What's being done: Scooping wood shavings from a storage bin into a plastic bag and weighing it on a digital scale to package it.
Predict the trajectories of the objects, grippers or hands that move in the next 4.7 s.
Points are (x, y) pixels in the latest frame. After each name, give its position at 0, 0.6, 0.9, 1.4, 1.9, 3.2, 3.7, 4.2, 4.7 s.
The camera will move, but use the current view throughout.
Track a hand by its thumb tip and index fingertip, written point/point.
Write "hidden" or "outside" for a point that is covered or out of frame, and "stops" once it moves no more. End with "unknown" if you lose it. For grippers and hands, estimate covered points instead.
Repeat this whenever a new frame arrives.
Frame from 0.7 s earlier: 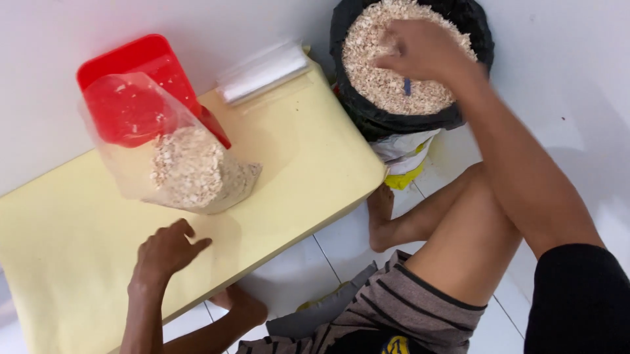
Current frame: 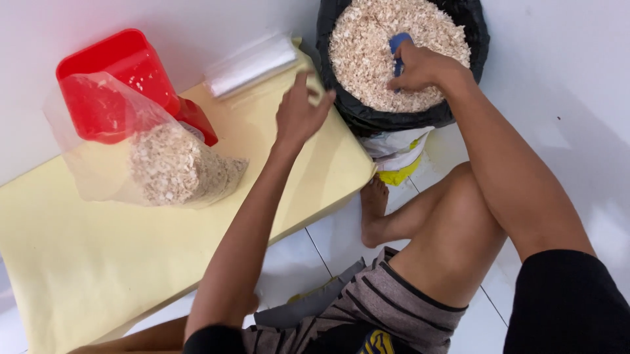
blue plastic measuring scoop: (399, 49) (412, 48) (404, 46) (399, 46) (404, 46) (421, 24) (415, 28) outside (94, 106)
left hand: (332, 95)/(312, 71) (335, 96)/(314, 57) (334, 94)/(314, 56) (339, 90)/(319, 53) (338, 91)/(319, 57) (333, 99)/(313, 62) (334, 96)/(306, 90) (261, 143)/(244, 99) (19, 232)/(31, 225)
right hand: (392, 89)/(401, 57) (426, 40)/(426, 46) (423, 25)/(422, 37) (406, 32)/(405, 36) (429, 16)/(421, 20) (468, 4)/(450, 7) (464, 5)/(446, 10) outside (156, 13)/(159, 36)

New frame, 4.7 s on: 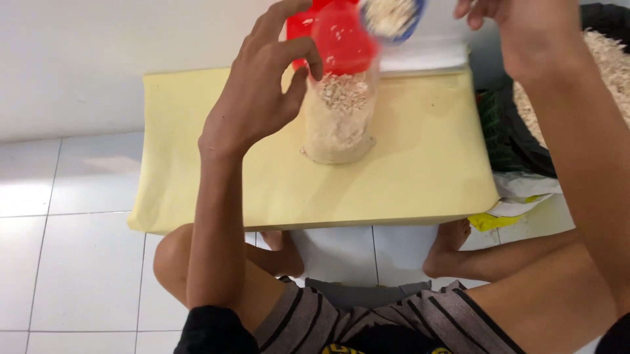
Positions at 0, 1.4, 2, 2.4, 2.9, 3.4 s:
blue plastic measuring scoop: (399, 16) (327, 84) (525, 83) (613, 82) outside (623, 95)
left hand: (292, 84)/(310, 82) (286, 73)/(291, 76) (373, 50)/(413, 29) (493, 162)/(538, 120) (476, 154)/(528, 112) (471, 151)/(525, 110)
right hand: outside (348, 73)/(341, 72) unknown

